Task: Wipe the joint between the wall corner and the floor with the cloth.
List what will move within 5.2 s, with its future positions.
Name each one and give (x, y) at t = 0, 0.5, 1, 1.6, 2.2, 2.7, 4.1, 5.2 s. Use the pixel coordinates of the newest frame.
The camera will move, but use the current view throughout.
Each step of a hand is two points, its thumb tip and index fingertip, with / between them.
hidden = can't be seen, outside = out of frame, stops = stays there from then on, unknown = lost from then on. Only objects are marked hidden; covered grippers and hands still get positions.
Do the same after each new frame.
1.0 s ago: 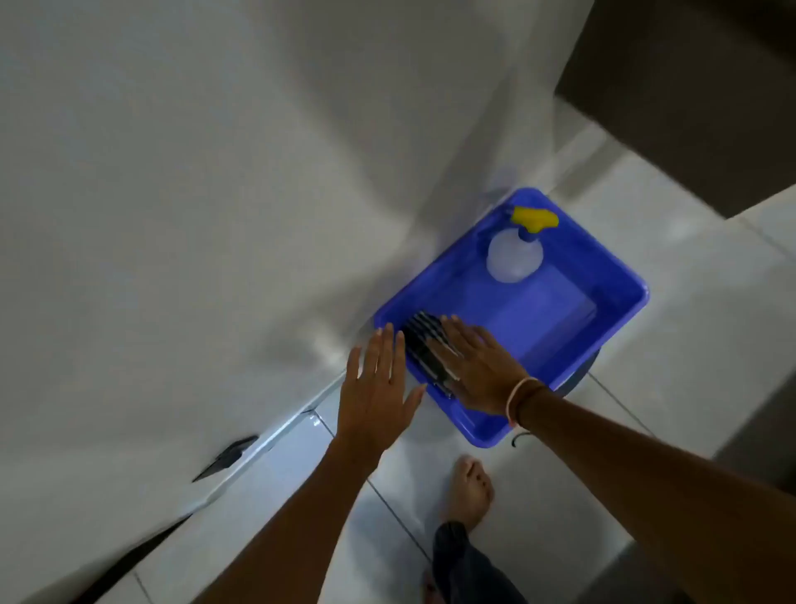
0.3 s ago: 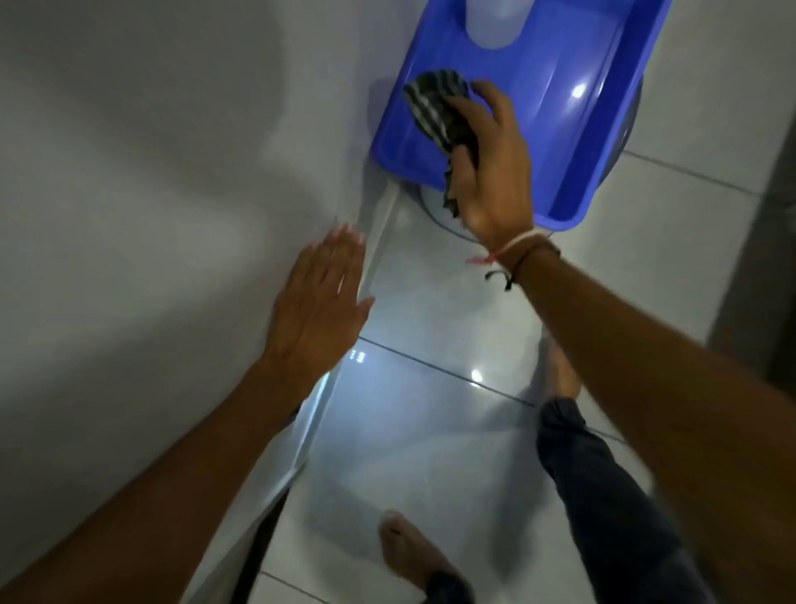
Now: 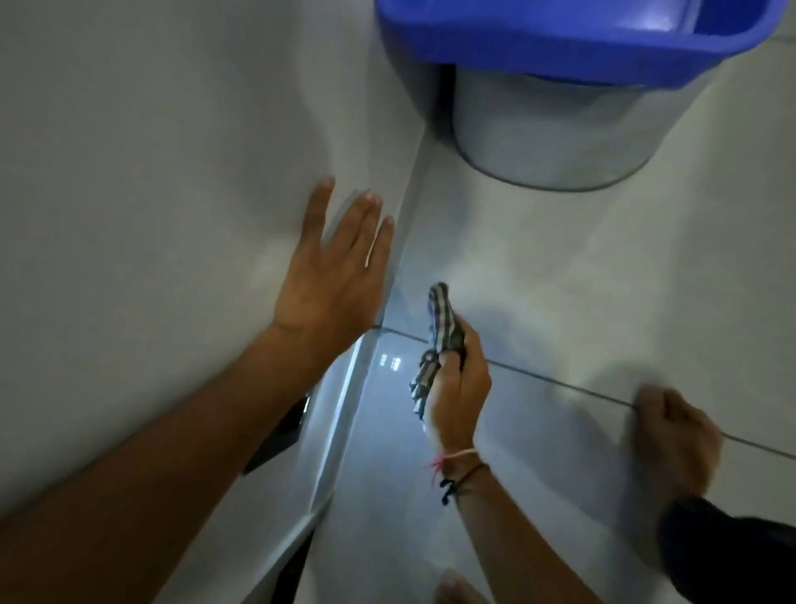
striped grey and white cloth: (438, 339) (373, 324) (375, 311) (389, 268) (399, 237) (369, 340) (346, 407) (322, 485)
left hand: (377, 271)/(375, 207) (382, 233)/(386, 174) (381, 251)/(395, 189) (378, 248)/(390, 193) (385, 241)/(396, 181) (379, 258)/(388, 197) (290, 424)/(307, 340) (295, 409)/(314, 340)
right hand: (446, 347)/(441, 314) (374, 335)/(381, 303) (374, 315)/(385, 287) (382, 274)/(400, 248) (394, 237)/(412, 211) (361, 353)/(379, 318) (346, 419)/(365, 384) (313, 499)/(343, 461)

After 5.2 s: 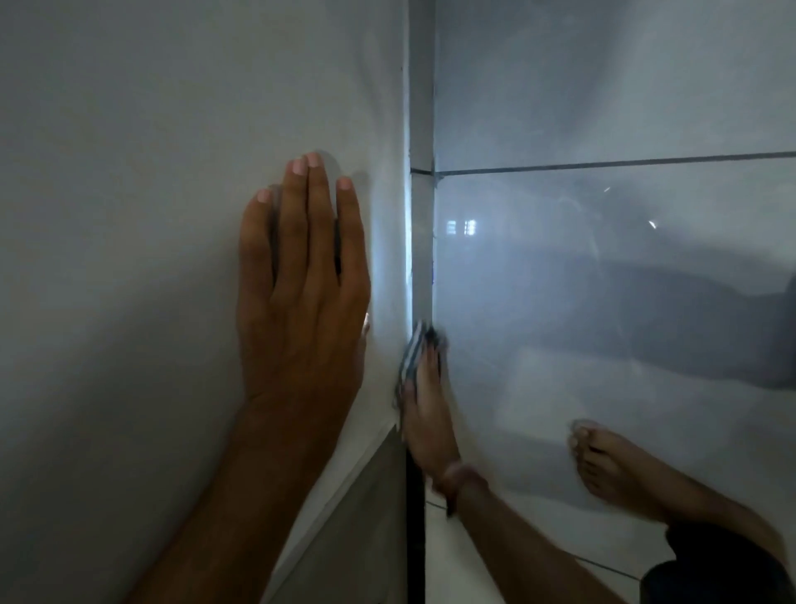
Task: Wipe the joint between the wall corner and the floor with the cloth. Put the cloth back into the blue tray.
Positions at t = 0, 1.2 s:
striped grey and white cloth: (414, 357) outside
left hand: (338, 271)/(321, 166) (423, 22)/(471, 33)
right hand: (407, 372)/(428, 330) outside

